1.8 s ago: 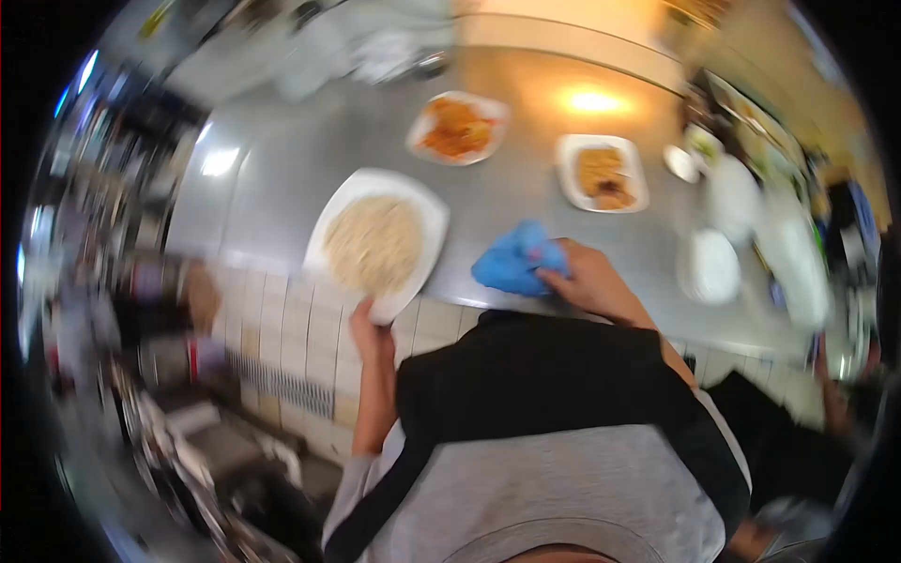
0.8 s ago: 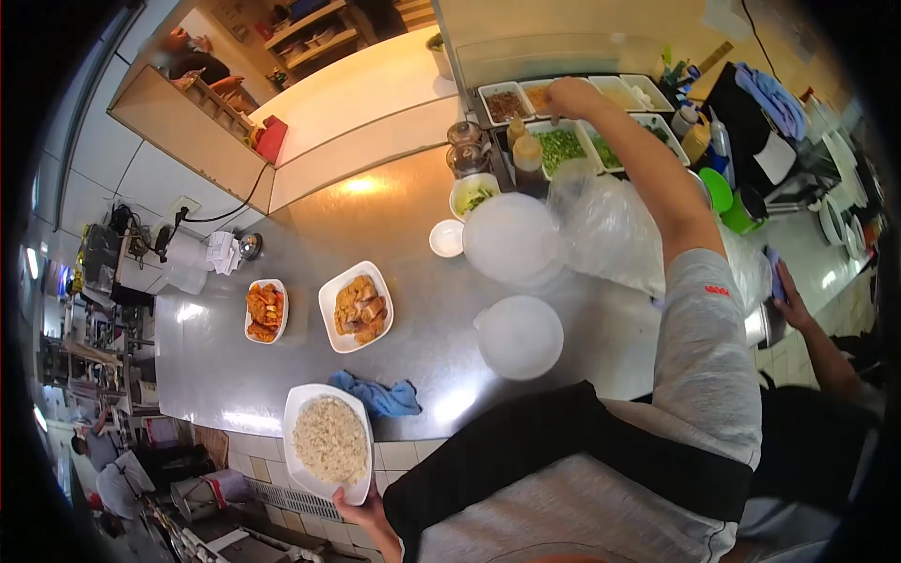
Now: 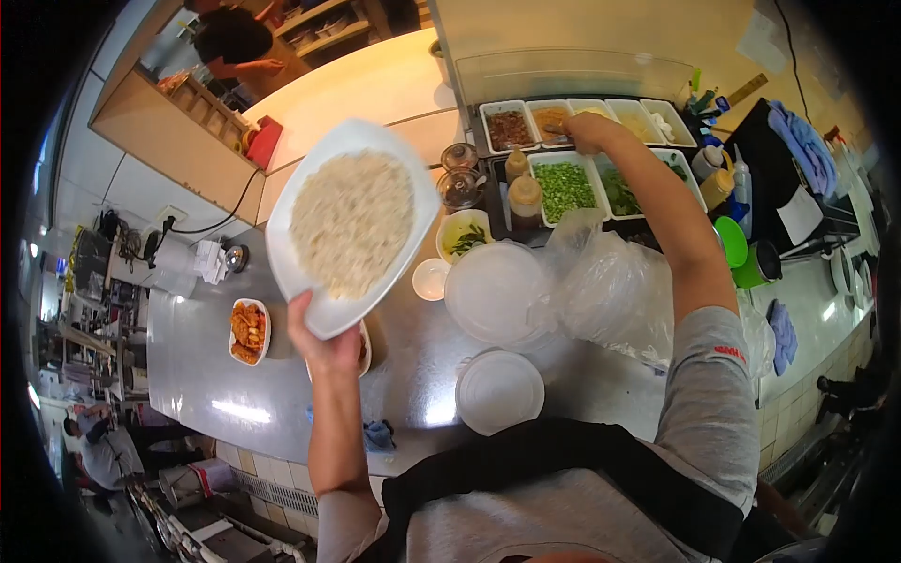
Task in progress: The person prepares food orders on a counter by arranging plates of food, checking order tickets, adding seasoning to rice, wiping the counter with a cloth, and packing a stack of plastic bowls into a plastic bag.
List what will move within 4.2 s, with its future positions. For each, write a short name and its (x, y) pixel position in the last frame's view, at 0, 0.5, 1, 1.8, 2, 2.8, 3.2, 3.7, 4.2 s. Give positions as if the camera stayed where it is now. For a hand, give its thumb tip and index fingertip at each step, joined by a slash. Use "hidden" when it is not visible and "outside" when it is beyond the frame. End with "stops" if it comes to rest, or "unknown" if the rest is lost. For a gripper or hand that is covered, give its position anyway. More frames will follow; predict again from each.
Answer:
large white plate of fried rice: (352, 225) (406, 188) (401, 205) (401, 216) (393, 226) (399, 220) (414, 198) (424, 194) (425, 194)
small metal spoon: (556, 128) (516, 79) (390, 175) (405, 203) (436, 218) (571, 118) (561, 128) (571, 129) (570, 121)
left hand: (307, 293)/(317, 265) (361, 230)/(372, 220) (355, 251)/(367, 236) (346, 263)/(360, 251) (341, 271)/(355, 256) (341, 266)/(350, 248) (355, 238)/(367, 227) (365, 231)/(380, 218) (367, 231)/(384, 219)
right hand: (575, 148)/(575, 136) (548, 84)/(550, 83) (406, 151)/(422, 147) (422, 181)/(433, 175) (454, 182)/(462, 181) (586, 109)/(580, 106) (572, 124)/(568, 118) (583, 127)/(576, 125) (585, 122)/(574, 116)

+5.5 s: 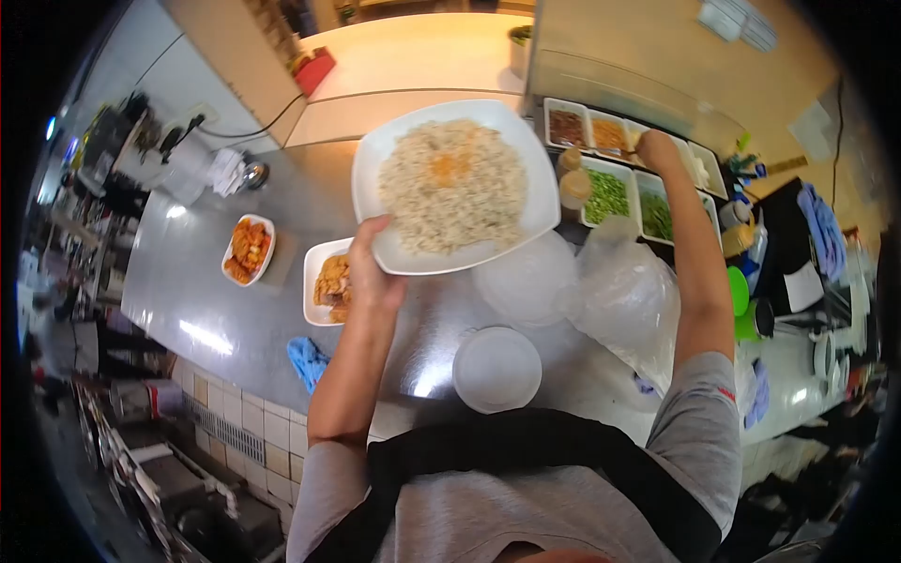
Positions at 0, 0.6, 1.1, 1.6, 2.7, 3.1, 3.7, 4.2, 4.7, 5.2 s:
large white plate of fried rice: (453, 186) (484, 195) (494, 205) (486, 208) (321, 310) (252, 373) (256, 336) stops
metal seasoning spoon: hidden (647, 152) (514, 99) (478, 147) (604, 128) (631, 127) (656, 159) stops
left hand: (385, 216)/(398, 201) (417, 217)/(429, 207) (424, 227)/(438, 216) (416, 235)/(431, 222) (280, 368)/(294, 345) (246, 415)/(251, 395) (229, 372)/(242, 366) stops
right hand: (640, 149)/(641, 148) (655, 139)/(646, 138) (553, 112)/(533, 104) (519, 148)/(499, 149) (643, 122)/(643, 117) (635, 123)/(634, 115) (538, 433)/(535, 417) (563, 381)/(567, 379) (557, 371)/(561, 372) (556, 373)/(561, 373)

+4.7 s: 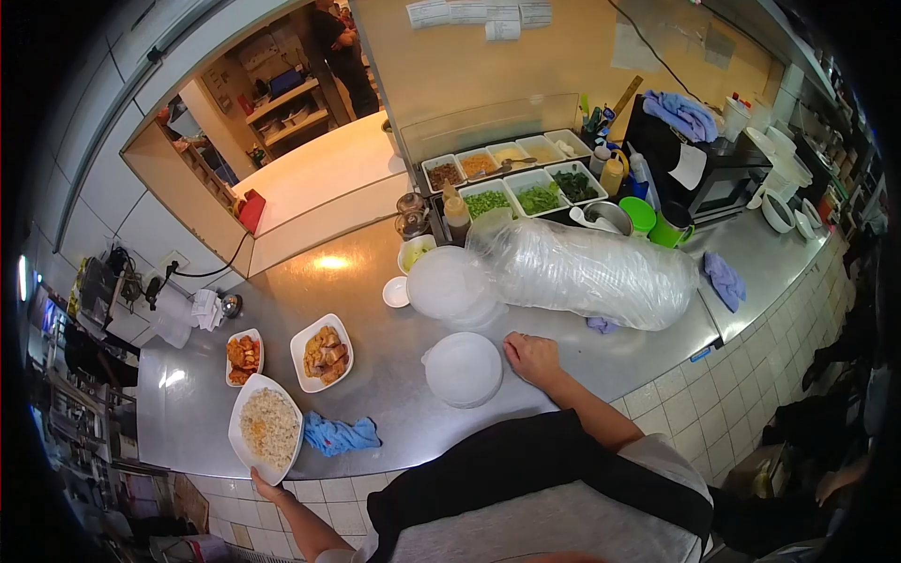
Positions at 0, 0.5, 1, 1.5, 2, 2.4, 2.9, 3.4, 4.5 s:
left hand: (249, 468)/(257, 461) (251, 467)/(258, 460) (253, 468)/(259, 460) (264, 468)/(270, 462) (257, 483)/(250, 471) (399, 411)/(391, 397) (425, 390)/(425, 381) (432, 394)/(426, 384) (396, 380)/(380, 367)
right hand: (508, 345)/(512, 345) (508, 347)/(512, 345) (508, 347)/(512, 346) (506, 346)/(510, 345) (512, 349)/(516, 348) (768, 390)/(765, 377) unknown

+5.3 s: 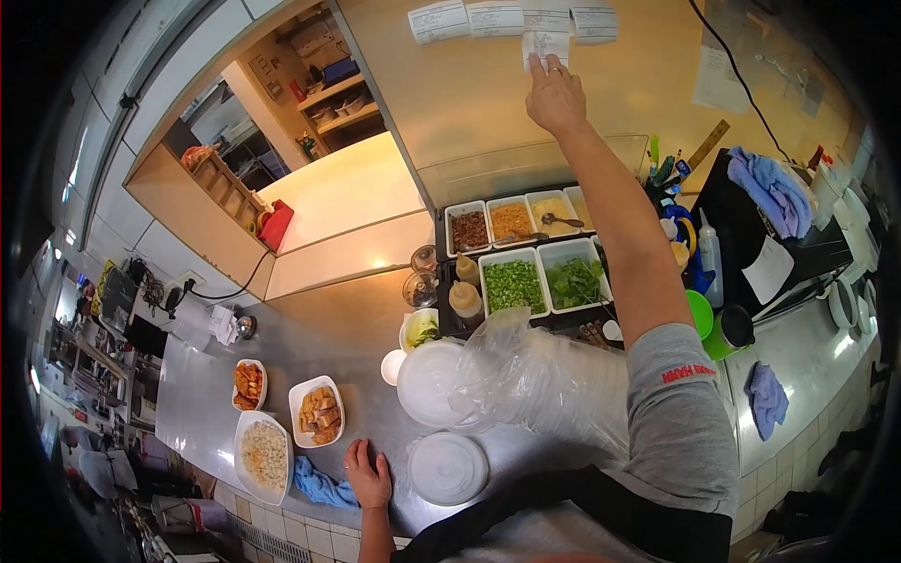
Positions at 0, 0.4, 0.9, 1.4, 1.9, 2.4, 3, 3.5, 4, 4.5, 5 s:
right hand: (538, 88)/(538, 56) (539, 85)/(533, 53) (537, 88)/(530, 55) (536, 87)/(539, 51) (533, 85)/(537, 45) (534, 68)/(535, 37) (531, 82)/(537, 39) (532, 82)/(534, 41) (533, 86)/(536, 46) (534, 92)/(527, 53) (534, 422)/(490, 385)

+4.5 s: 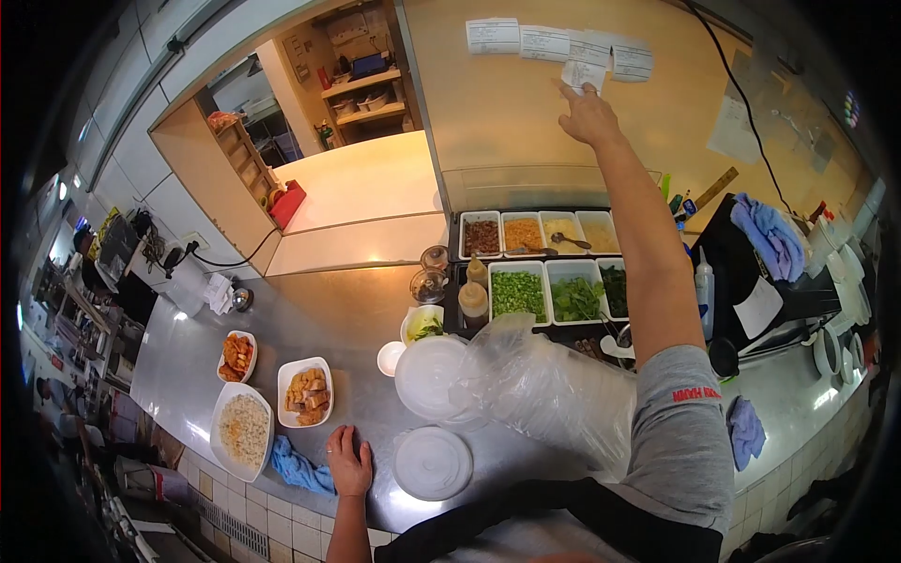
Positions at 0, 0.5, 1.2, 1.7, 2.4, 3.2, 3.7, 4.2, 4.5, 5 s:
large white plate of fried rice: (242, 431) (242, 431) (242, 431) (242, 431) (242, 431) (242, 431) (248, 430) (252, 348) (285, 297) (279, 275)
gold serving spoon: hidden hidden hidden (435, 548) (467, 561) (245, 463) (248, 395) (261, 291) (299, 257) (301, 237)
left hand: (364, 447)/(351, 430) (350, 493)/(340, 485) (419, 535)/(413, 516) (444, 557)/(444, 533) outside/(448, 556) (246, 495)/(240, 484) (232, 461)/(238, 455) (222, 386)/(231, 377) (263, 324)/(271, 321) (228, 313)/(232, 305)
right hand: (567, 117)/(566, 80) (543, 411)/(505, 372) outside outside/(488, 558) outside (247, 462)/(249, 455) (255, 371)/(263, 355) (328, 408)/(335, 387) (333, 427)/(341, 405) (324, 425)/(338, 409)

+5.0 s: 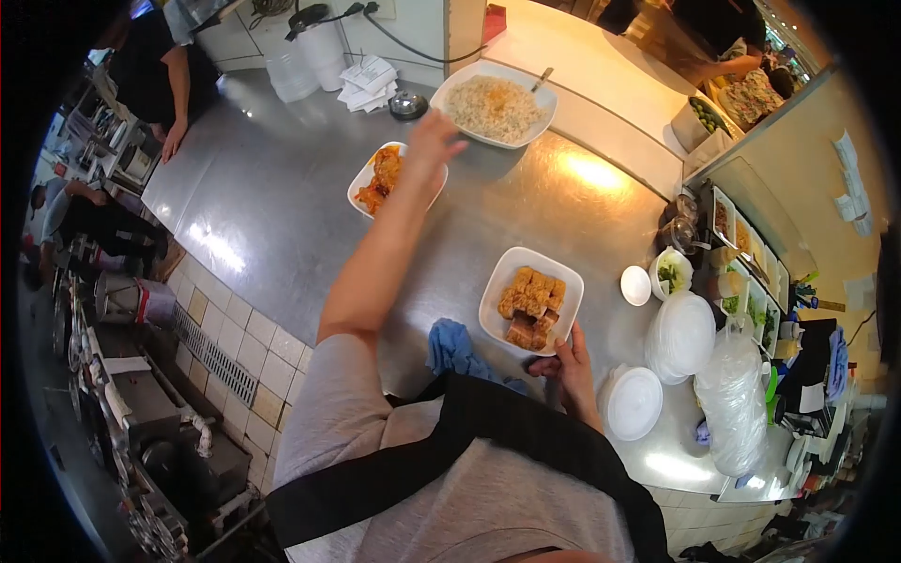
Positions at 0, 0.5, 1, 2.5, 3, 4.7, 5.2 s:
blue cloth: (465, 353) (465, 353) (465, 353) (555, 391) stops
white dish of golden fried pieces: (531, 301) (567, 212) (598, 139) stops
white dish of orange sauced food: (386, 180) (401, 187) (514, 212) (573, 184) stops
plastic bag of stacked plastic bowls: (734, 398) (734, 398) (734, 398) (734, 398) (735, 403) (567, 272) (500, 344)
left hand: (448, 121)/(453, 114) (359, 199)/(364, 185) (473, 214)/(476, 201) (542, 399)/(561, 362) (717, 373)/(717, 347) (677, 390)/(680, 307) outside/(392, 464)
right hand: (560, 338)/(567, 317) (592, 245)/(589, 238) (607, 216)/(615, 204) (663, 440)/(675, 432) (749, 454)/(757, 447) (773, 349)/(762, 331) (735, 309)/(716, 306)

